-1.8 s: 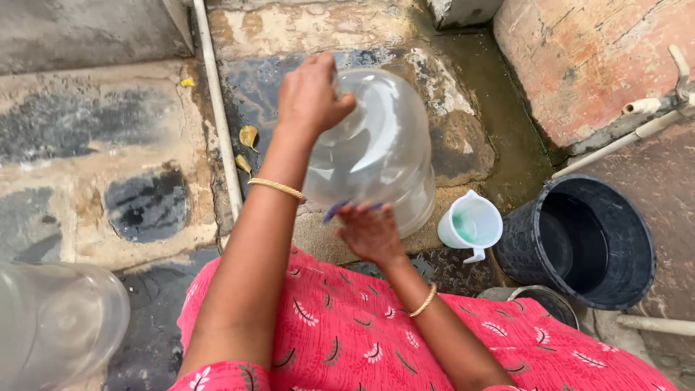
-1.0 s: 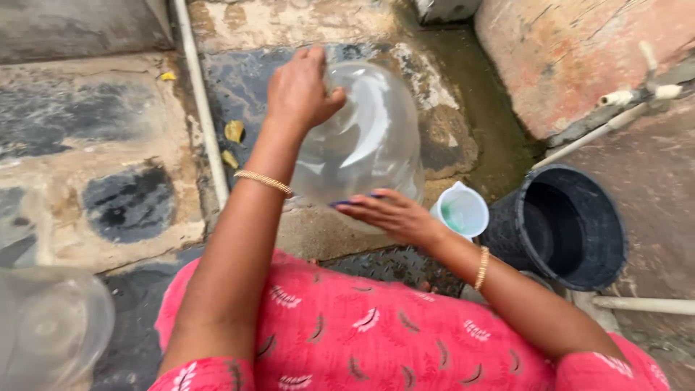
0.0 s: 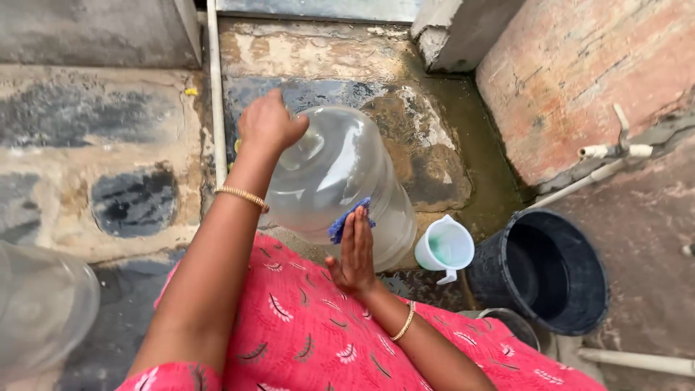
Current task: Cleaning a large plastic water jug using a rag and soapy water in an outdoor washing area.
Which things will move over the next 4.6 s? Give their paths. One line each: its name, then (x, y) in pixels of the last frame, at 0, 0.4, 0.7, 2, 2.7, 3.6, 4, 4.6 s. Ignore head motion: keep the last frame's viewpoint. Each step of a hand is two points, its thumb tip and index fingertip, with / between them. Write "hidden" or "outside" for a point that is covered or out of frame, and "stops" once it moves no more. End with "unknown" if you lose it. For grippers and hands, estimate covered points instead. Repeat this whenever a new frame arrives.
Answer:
blue rag: (350, 219) (389, 204) (396, 218) (410, 254) (403, 220) (363, 238) (370, 214) (337, 236)
left hand: (304, 121)/(279, 107) (304, 119)/(296, 116) (298, 122)/(291, 116) (283, 127)/(274, 120) (287, 128)/(279, 122) (287, 124)/(278, 117) (292, 120)/(285, 119) (298, 123)/(295, 121)
right hand: (329, 257)/(353, 216) (380, 218)/(393, 200) (382, 227)/(400, 213) (406, 245)/(405, 254) (404, 232)/(409, 223) (349, 246)/(378, 229) (350, 244)/(380, 207) (317, 264)/(346, 229)

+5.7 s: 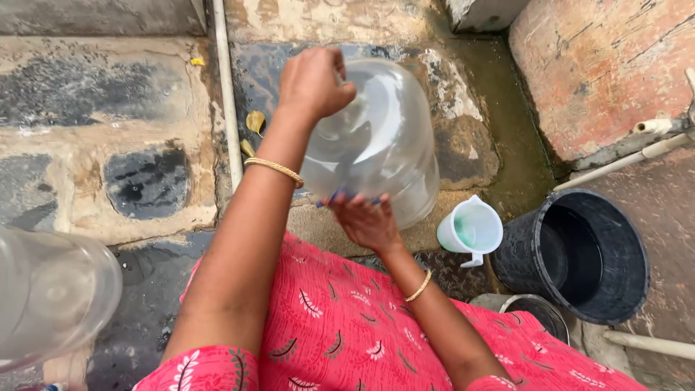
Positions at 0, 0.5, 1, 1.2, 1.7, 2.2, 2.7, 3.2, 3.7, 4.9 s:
large clear plastic water jug: (369, 139) (371, 138) (383, 132) (386, 131) (387, 144) (375, 150) (373, 151) (366, 150) (364, 148) (347, 140)
blue rag: (347, 199) (398, 108) (418, 119) (418, 119) (418, 119) (412, 89) (411, 173) (414, 168) (415, 173) (422, 174)
left hand: (343, 87)/(337, 77) (358, 87)/(343, 73) (353, 87)/(338, 76) (361, 93)/(347, 79) (375, 95)/(363, 84) (365, 91)/(355, 87) (350, 96)/(346, 92) (329, 94)/(325, 87) (328, 97)/(323, 90) (291, 94)/(283, 79)
right hand: (339, 211)/(334, 192) (389, 122)/(404, 84) (478, 234)/(469, 226) (474, 232)/(470, 224) (480, 99)/(460, 106) (414, 94)/(417, 72) (407, 188)/(429, 154) (398, 186)/(427, 154) (428, 183)/(435, 155) (419, 176)/(425, 163)

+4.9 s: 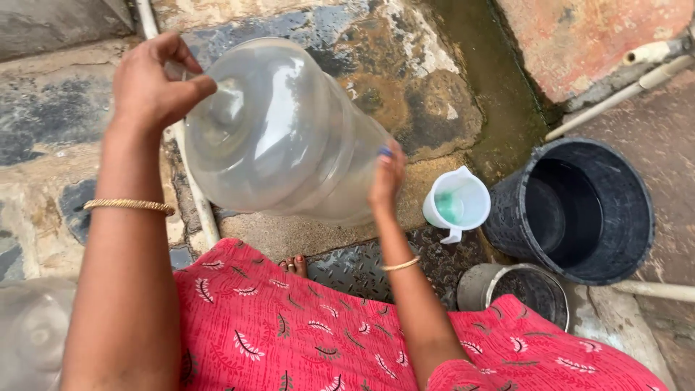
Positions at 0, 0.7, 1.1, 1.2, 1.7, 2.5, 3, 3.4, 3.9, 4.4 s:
large clear plastic water jug: (285, 134) (293, 141) (296, 139) (298, 142) (296, 139) (298, 140) (295, 153) (292, 147) (316, 158) (308, 147)
blue rag: (384, 153) (393, 202) (397, 175) (392, 181) (388, 171) (355, 128) (353, 83) (278, 124) (256, 202) (303, 198)
left hand: (204, 94)/(191, 78) (210, 79)/(191, 74) (211, 87)/(196, 81) (214, 88)/(198, 81) (212, 83)/(198, 80) (214, 87)/(203, 85) (237, 83)/(228, 78) (232, 80)/(225, 76) (263, 78)/(259, 68) (244, 77)/(240, 70)
right hand: (383, 155)/(389, 139) (415, 181)/(392, 180) (399, 183)/(397, 180) (392, 186)/(406, 176) (393, 179)/(402, 167) (363, 142)/(366, 107) (367, 88)/(368, 78) (286, 141)/(291, 101) (266, 229)/(258, 200) (296, 221)/(324, 186)

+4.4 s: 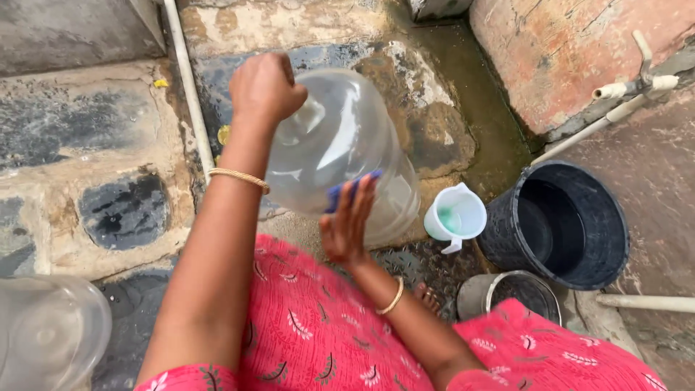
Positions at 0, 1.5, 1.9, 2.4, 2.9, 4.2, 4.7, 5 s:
large clear plastic water jug: (339, 154) (317, 158) (324, 153) (320, 147) (320, 150) (343, 146) (340, 143) (336, 144)
blue rag: (347, 190) (402, 190) (375, 191) (354, 182) (398, 223) (377, 149) (382, 153) (415, 193)
left hand: (290, 92)/(287, 87) (254, 97)/(245, 95) (270, 94)/(262, 91) (266, 90)/(258, 87) (258, 89)/(248, 84) (301, 103)/(280, 75) (301, 100)/(280, 78) (296, 98)/(276, 75)
right hand: (334, 214)/(361, 183) (398, 195)/(408, 178) (352, 221)/(380, 182) (336, 213)/(364, 167) (417, 203)/(395, 205) (378, 165)/(392, 135) (378, 175)/(391, 145) (408, 195)/(417, 185)

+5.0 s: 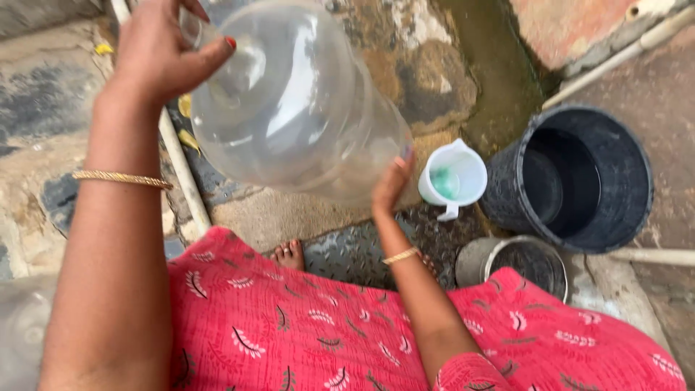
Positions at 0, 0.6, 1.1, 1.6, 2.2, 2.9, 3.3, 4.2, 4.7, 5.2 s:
large clear plastic water jug: (295, 105) (297, 106) (291, 112) (298, 111) (306, 102) (312, 107) (300, 111) (286, 109) (281, 116) (283, 115)
blue rag: (406, 154) (399, 138) (408, 145) (324, 183) (310, 157) (242, 151) (365, 92) (349, 140) (387, 181) (330, 116)
left hand: (229, 45)/(198, 14) (228, 49)/(180, 10) (227, 48)/outside (249, 38)/(208, 6) (278, 32)/outside (264, 29)/outside (251, 32)/outside (216, 43)/(189, 25) (180, 46)/(156, 35) (188, 44)/(153, 28)
right hand: (397, 158)/(409, 144) (410, 132)/(404, 131) (417, 147)/(412, 140) (305, 209)/(337, 168) (272, 201)/(298, 152) (223, 200)/(224, 166) (360, 115)/(375, 78) (329, 164)/(361, 126) (412, 152)/(387, 153) (332, 141)/(344, 101)

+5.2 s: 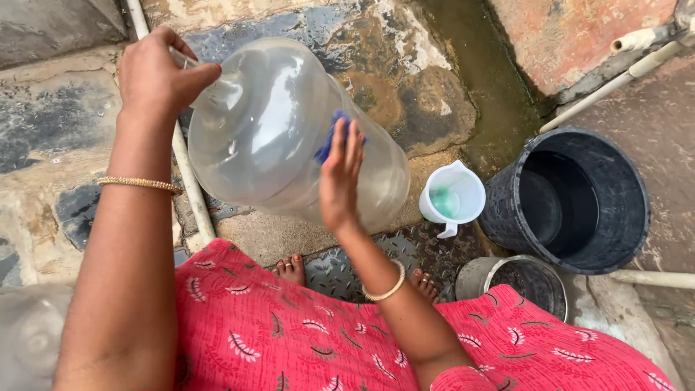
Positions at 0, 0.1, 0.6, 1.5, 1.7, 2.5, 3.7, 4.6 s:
large clear plastic water jug: (293, 135) (294, 133) (295, 129) (293, 137) (298, 139) (302, 130) (301, 116) (312, 127)
blue rag: (336, 136) (350, 152) (334, 165) (413, 173) (390, 206) (393, 147) (397, 163) (332, 131)
left hand: (214, 73)/(187, 60) (210, 67)/(182, 58) (216, 64)/(181, 53) (214, 67)/(188, 56) (207, 68)/(182, 61) (225, 70)/(191, 52) (220, 57)/(200, 51) (244, 70)/(202, 49)
right hand: (336, 158)/(349, 123) (345, 177)/(360, 143) (330, 178)/(355, 152) (410, 163)/(411, 160) (420, 188)/(393, 194) (374, 152)/(385, 141) (383, 164)/(389, 162) (322, 171)/(342, 128)

